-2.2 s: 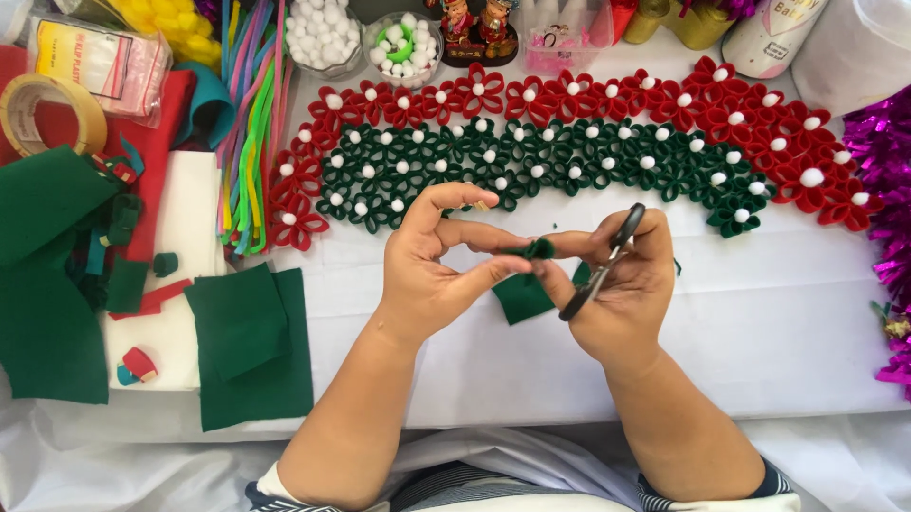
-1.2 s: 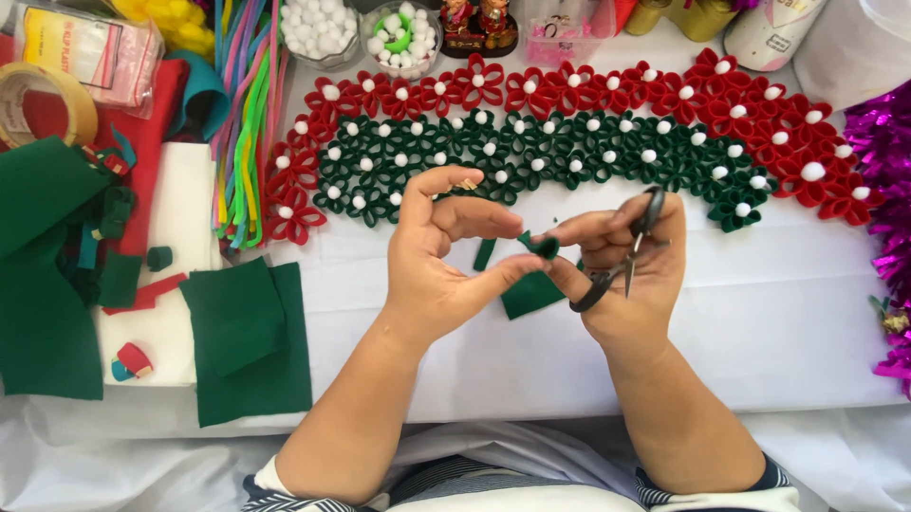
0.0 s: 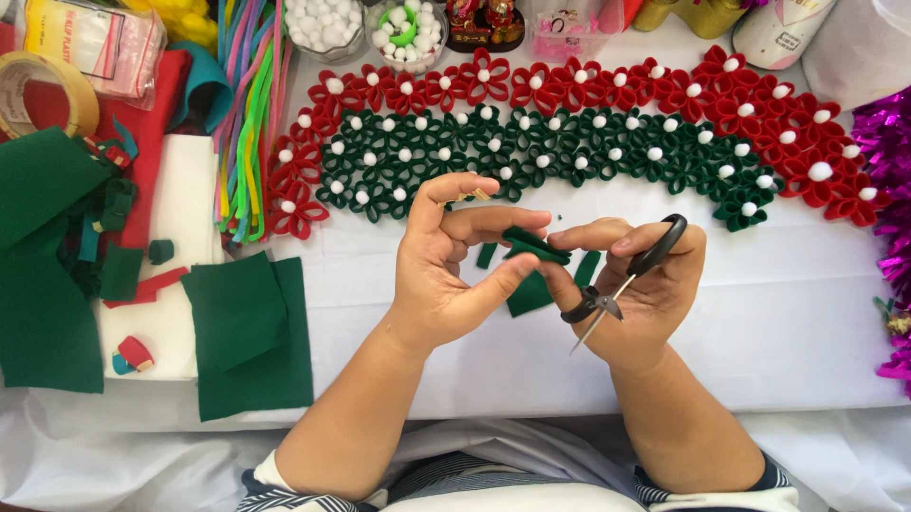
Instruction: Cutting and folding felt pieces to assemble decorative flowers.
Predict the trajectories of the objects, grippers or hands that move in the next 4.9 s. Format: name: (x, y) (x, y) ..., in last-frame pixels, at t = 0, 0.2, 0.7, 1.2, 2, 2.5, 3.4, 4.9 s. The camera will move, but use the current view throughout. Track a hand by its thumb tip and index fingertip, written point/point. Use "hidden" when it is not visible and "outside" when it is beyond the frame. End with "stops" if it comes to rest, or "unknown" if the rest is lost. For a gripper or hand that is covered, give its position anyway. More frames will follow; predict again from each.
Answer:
black-handled scissors: (615, 292) (618, 297) (627, 298) (641, 247) (643, 265) (643, 295) (614, 273) (622, 278)
small folded green felt piece: (537, 246) (535, 253) (540, 255) (543, 251) (538, 258) (535, 258) (530, 267) (530, 264)
left hand: (537, 260)/(494, 187) (529, 254)/(490, 191) (525, 251)/(493, 188) (545, 266)/(496, 212) (544, 260)/(481, 210) (549, 291)/(487, 192) (538, 276)/(472, 226) (531, 266)/(479, 191)
right hand: (534, 273)/(623, 256) (538, 274)/(628, 254) (546, 272)/(636, 251) (557, 252)/(623, 216) (544, 275)/(629, 231) (548, 285)/(641, 257) (531, 278)/(602, 244) (539, 280)/(612, 248)

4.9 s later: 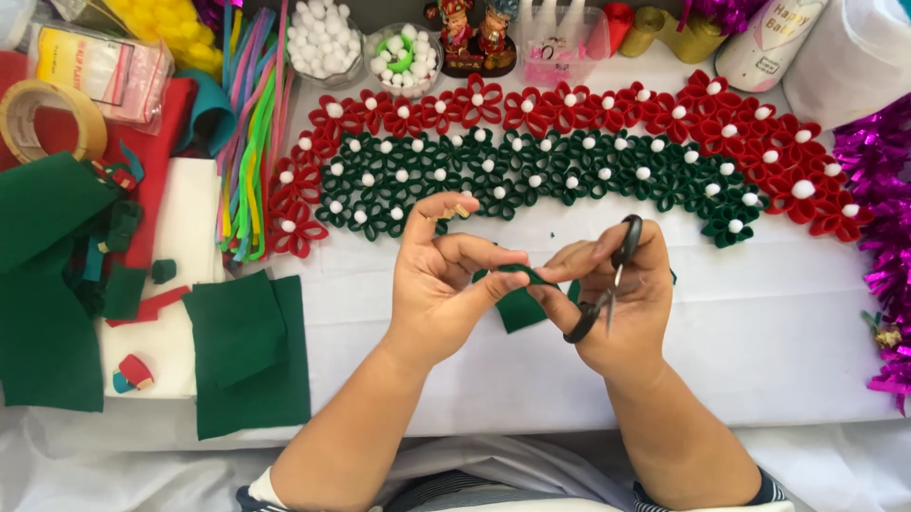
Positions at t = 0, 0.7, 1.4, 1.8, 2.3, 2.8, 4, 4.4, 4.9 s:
black-handled scissors: (609, 287) (622, 281) (596, 285) (525, 330) (617, 276) (598, 313) (508, 329) (507, 327) (613, 277)
small folded green felt piece: (521, 274) (537, 264) (522, 258) (467, 219) (527, 244) (518, 251) (463, 223) (461, 223) (524, 265)
left hand: (522, 277)/(471, 206) (541, 291)/(466, 262) (507, 265)/(466, 247) (455, 238)/(411, 222) (522, 272)/(486, 269) (522, 260)/(481, 232) (456, 223)/(437, 220) (457, 221)/(436, 220) (523, 269)/(488, 251)
right hand: (530, 290)/(599, 259) (539, 287)/(602, 254) (518, 289)/(590, 256) (493, 383)/(482, 343) (534, 273)/(598, 248) (520, 286)/(595, 278) (469, 366)/(500, 359) (470, 366)/(500, 356) (522, 288)/(602, 244)

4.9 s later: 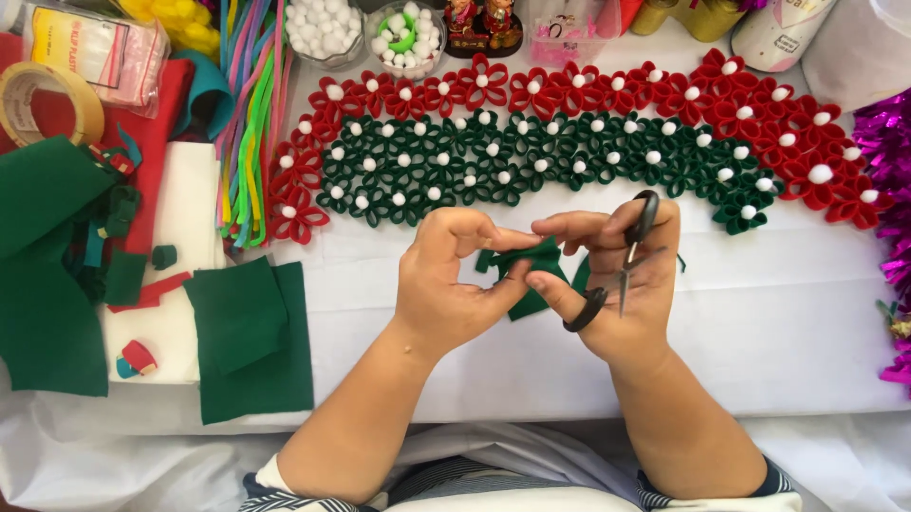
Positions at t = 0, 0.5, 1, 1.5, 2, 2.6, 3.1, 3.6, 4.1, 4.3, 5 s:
black-handled scissors: (622, 267) (634, 273) (629, 268) (617, 273) (513, 327) (511, 328) (589, 305) (611, 293) (617, 292) (611, 298) (524, 338)
small folded green felt piece: (530, 255) (531, 258) (529, 257) (529, 262) (456, 222) (475, 233) (517, 294) (528, 257) (541, 252) (534, 253) (487, 225)
left hand: (529, 260)/(493, 240) (526, 262)/(480, 232) (538, 266)/(482, 232) (538, 275)/(472, 242) (448, 216)/(412, 210) (464, 222)/(424, 213) (522, 311)/(477, 260) (528, 272)/(444, 248) (533, 283)/(474, 260) (521, 274)/(470, 249) (474, 245)/(427, 231)
right hand: (527, 279)/(611, 233) (545, 274)/(632, 235) (548, 273)/(619, 242) (531, 280)/(607, 249) (481, 373)/(477, 347) (474, 369)/(483, 350) (517, 360)/(548, 272) (531, 294)/(602, 264) (536, 286)/(611, 261) (525, 289)/(608, 264) (500, 396)/(480, 357)

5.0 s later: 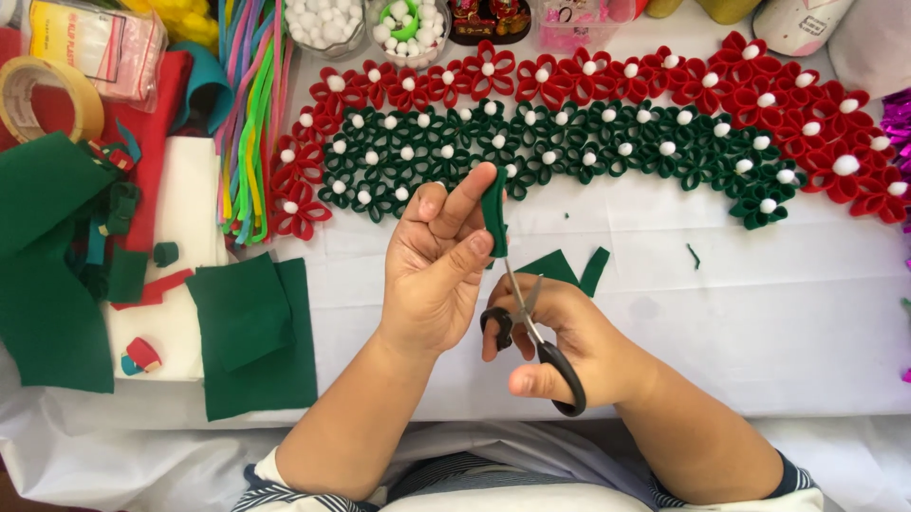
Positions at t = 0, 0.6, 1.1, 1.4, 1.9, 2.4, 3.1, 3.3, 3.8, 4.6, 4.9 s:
black-handled scissors: (531, 330) (534, 325) (538, 315) (544, 310) (560, 308) (555, 304) (553, 300) (562, 301) (658, 255) (663, 278) (647, 273)
small folded green felt piece: (494, 213) (504, 227) (514, 233) (528, 245) (545, 247) (538, 244) (528, 241) (541, 245) (530, 226) (539, 256) (533, 259)
left hand: (480, 234)/(431, 220) (490, 249)/(438, 230) (505, 259)/(446, 240) (520, 266)/(459, 249) (535, 270)/(476, 250) (526, 266)/(471, 249) (528, 266)/(458, 241) (536, 274)/(471, 243) (514, 240)/(458, 229) (542, 257)/(476, 238) (541, 264)/(472, 245)
right hand: (505, 390)/(487, 349) (510, 388)/(495, 350) (509, 369)/(523, 347) (516, 366)/(525, 337) (543, 370)/(530, 332) (542, 371)/(540, 339) (539, 366)/(535, 334) (545, 359)/(545, 329) (552, 295)/(630, 225) (550, 273)/(643, 233) (535, 280)/(624, 234)

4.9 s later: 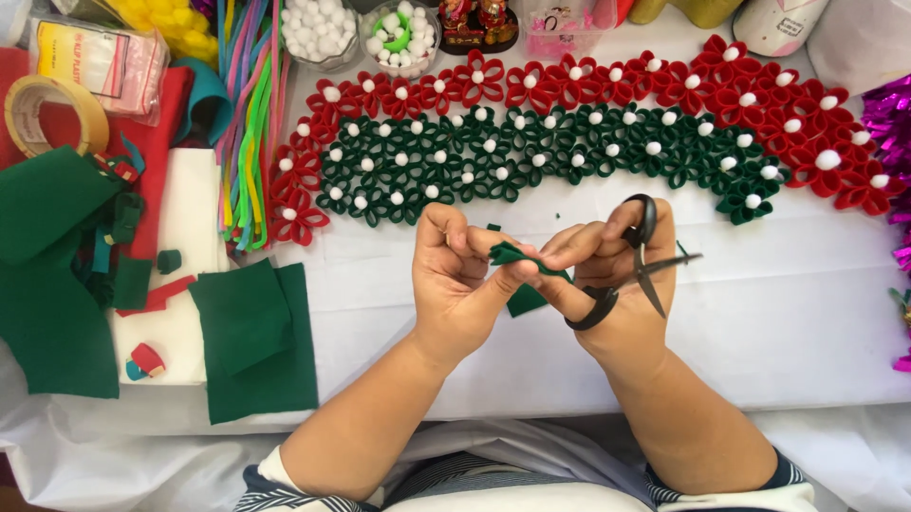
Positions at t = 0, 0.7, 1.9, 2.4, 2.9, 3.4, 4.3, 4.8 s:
black-handled scissors: (635, 270) (642, 235) (612, 225) (613, 236) (611, 253) (616, 255) (524, 313) (535, 311)
small folded green felt piece: (524, 259) (529, 245) (491, 229) (530, 233) (521, 247) (514, 229) (467, 207) (487, 223)
left hand: (532, 264)/(464, 247) (523, 247)/(462, 224) (490, 211)/(439, 190) (503, 231)/(441, 194) (519, 257)/(482, 216) (513, 236)/(474, 188) (469, 217)/(463, 183) (490, 237)/(468, 177)
right hand: (526, 280)/(612, 233) (537, 259)/(597, 209) (528, 248)/(587, 196) (536, 255)/(602, 213) (526, 271)/(595, 228) (525, 273)/(598, 228) (488, 364)/(496, 355) (502, 364)/(507, 354)

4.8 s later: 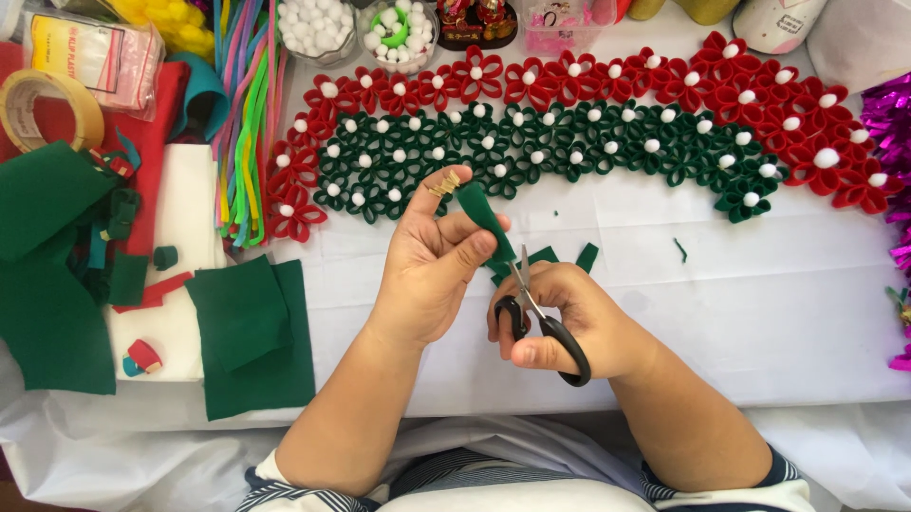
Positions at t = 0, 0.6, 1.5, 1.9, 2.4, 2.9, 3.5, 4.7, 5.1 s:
black-handled scissors: (532, 310) (534, 317) (535, 310) (537, 316) (561, 308) (585, 230) (582, 215) (612, 178) (648, 259)
small folded green felt piece: (485, 220) (488, 242) (498, 254) (506, 268) (516, 283) (519, 235) (495, 245) stops
left hand: (488, 235)/(466, 174) (498, 263)/(470, 177) (492, 249)/(463, 188) (502, 268)/(475, 195) (513, 280)/(486, 205) (482, 210)/(442, 152) (441, 175)/(379, 131) (480, 188)/(403, 99) (464, 282)/(463, 215)
right hand: (499, 363)/(505, 352) (510, 375)/(519, 358) (515, 368)/(522, 351) (517, 370)/(528, 354) (535, 362)/(565, 336) (520, 255)/(577, 209) (589, 247)/(611, 201) (599, 217)/(632, 158) (662, 304)/(666, 234)

